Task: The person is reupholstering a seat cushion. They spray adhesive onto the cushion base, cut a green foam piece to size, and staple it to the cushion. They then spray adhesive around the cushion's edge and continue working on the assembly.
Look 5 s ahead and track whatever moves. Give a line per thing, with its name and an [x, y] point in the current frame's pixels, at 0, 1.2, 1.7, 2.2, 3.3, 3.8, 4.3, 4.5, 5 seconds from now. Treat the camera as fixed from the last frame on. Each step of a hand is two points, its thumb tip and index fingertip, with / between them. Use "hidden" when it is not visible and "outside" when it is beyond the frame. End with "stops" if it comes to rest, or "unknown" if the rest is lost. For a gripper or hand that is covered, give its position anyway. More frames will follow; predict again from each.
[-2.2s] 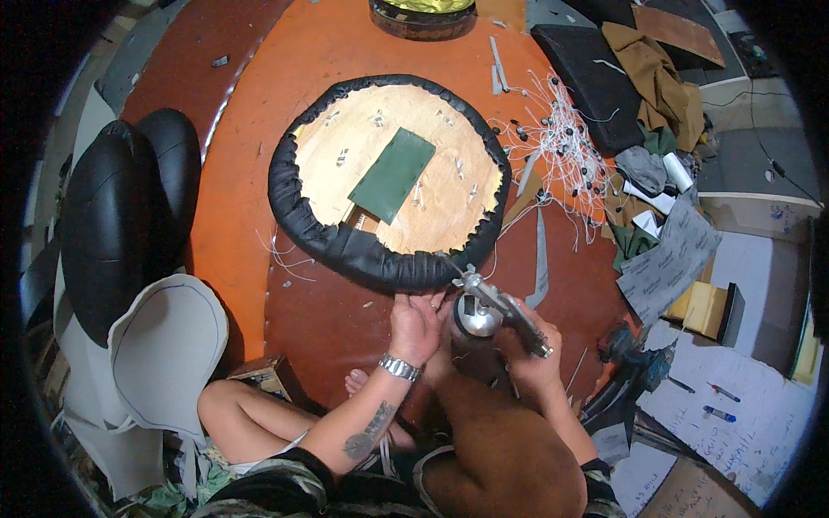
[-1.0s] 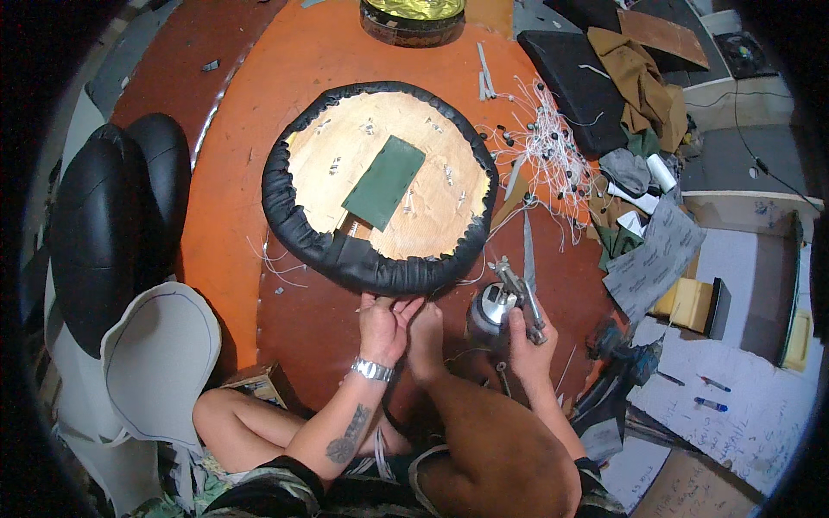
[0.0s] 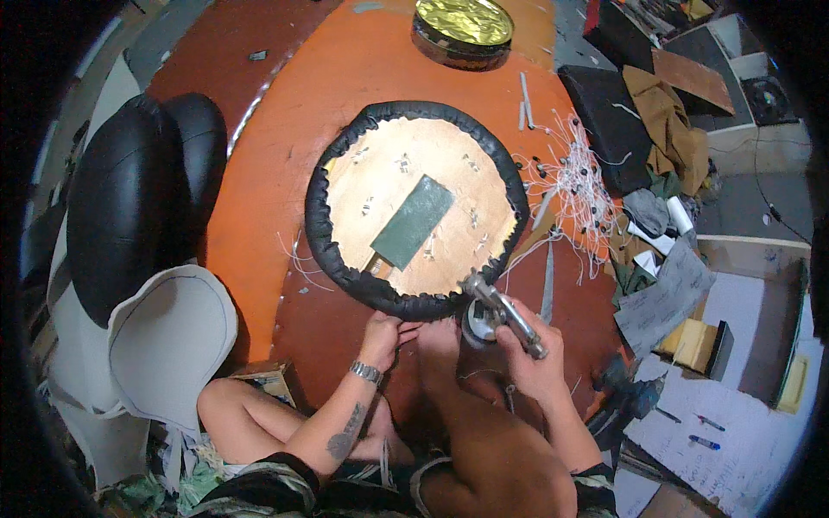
round black cushion with wooden base: [416, 208] [374, 168] [381, 173] stops
metal spray gun: [488, 312] [548, 333] [513, 279] [521, 244] [473, 304] [428, 315] [405, 308] [422, 312] [477, 292]
left hand: [396, 305]/[403, 297] [267, 245]/[293, 239] [406, 270]/[413, 266] [240, 374]/[239, 363] [235, 415]/[237, 402] stops
right hand: [499, 331]/[505, 297] [576, 342]/[564, 338] [532, 286]/[531, 261] [526, 249]/[534, 227] [480, 313]/[486, 289] [438, 327]/[441, 298] [414, 321]/[416, 291] [430, 325]/[433, 296] [488, 297]/[495, 277]

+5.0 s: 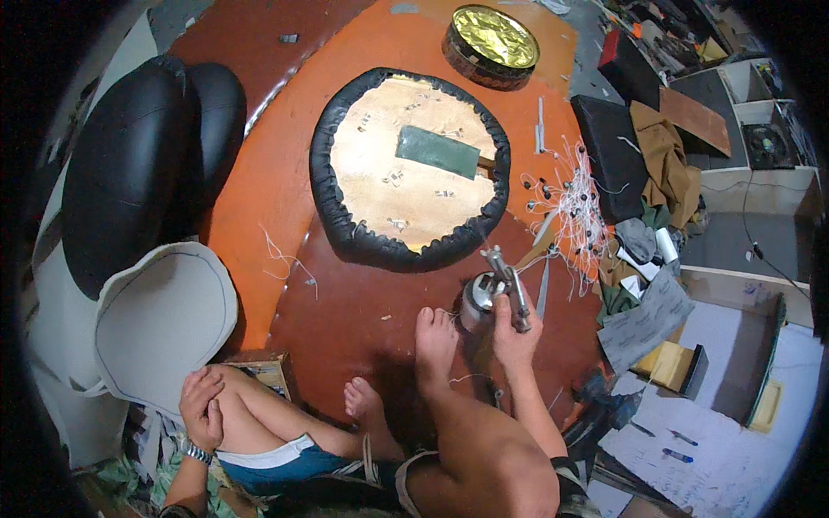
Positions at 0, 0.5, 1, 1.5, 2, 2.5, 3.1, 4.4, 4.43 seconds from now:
round black cushion with wooden base: [411, 168] [411, 168] [411, 168] [411, 168] [411, 168] [411, 168] [420, 182] [384, 238] [379, 241]
metal spray gun: [490, 291] [485, 277] [473, 264] [439, 255] [417, 272] [487, 312] [519, 345] [526, 356] [528, 358]
left hand: [214, 399]/[219, 389] [214, 399]/[219, 389] [216, 399]/[220, 389] [215, 398]/[220, 390] [214, 400]/[220, 391] [209, 321]/[227, 332] [289, 170]/[329, 193] [291, 295]/[311, 299] [298, 300]/[316, 310]
right hand: [501, 296]/[507, 279] [493, 280]/[501, 263] [490, 258]/[489, 252] [448, 253]/[458, 233] [418, 278]/[427, 250] [503, 320]/[505, 299] [533, 359]/[524, 352] [538, 365]/[535, 359] [537, 366]/[534, 360]

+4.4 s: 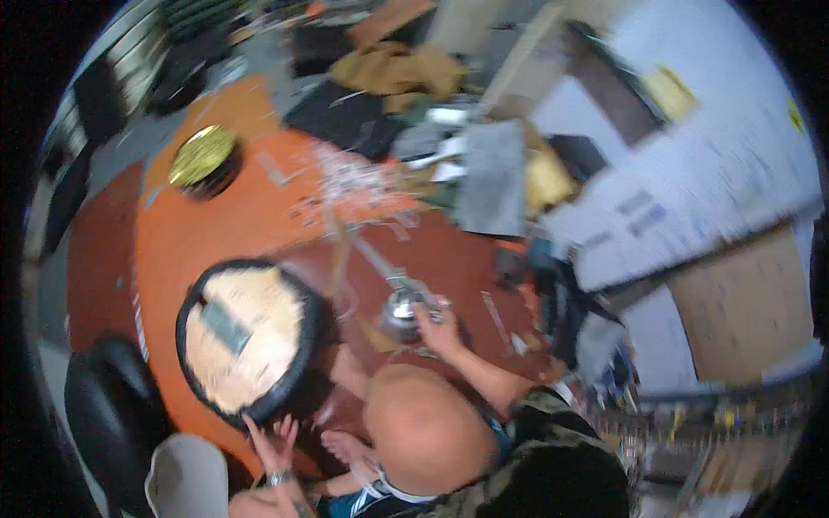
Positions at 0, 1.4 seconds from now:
metal spray gun: [408, 307] [642, 441]
left hand: [241, 417]/[261, 414] [204, 440]/[202, 440]
right hand: [419, 306]/[418, 302] [665, 439]/[673, 438]

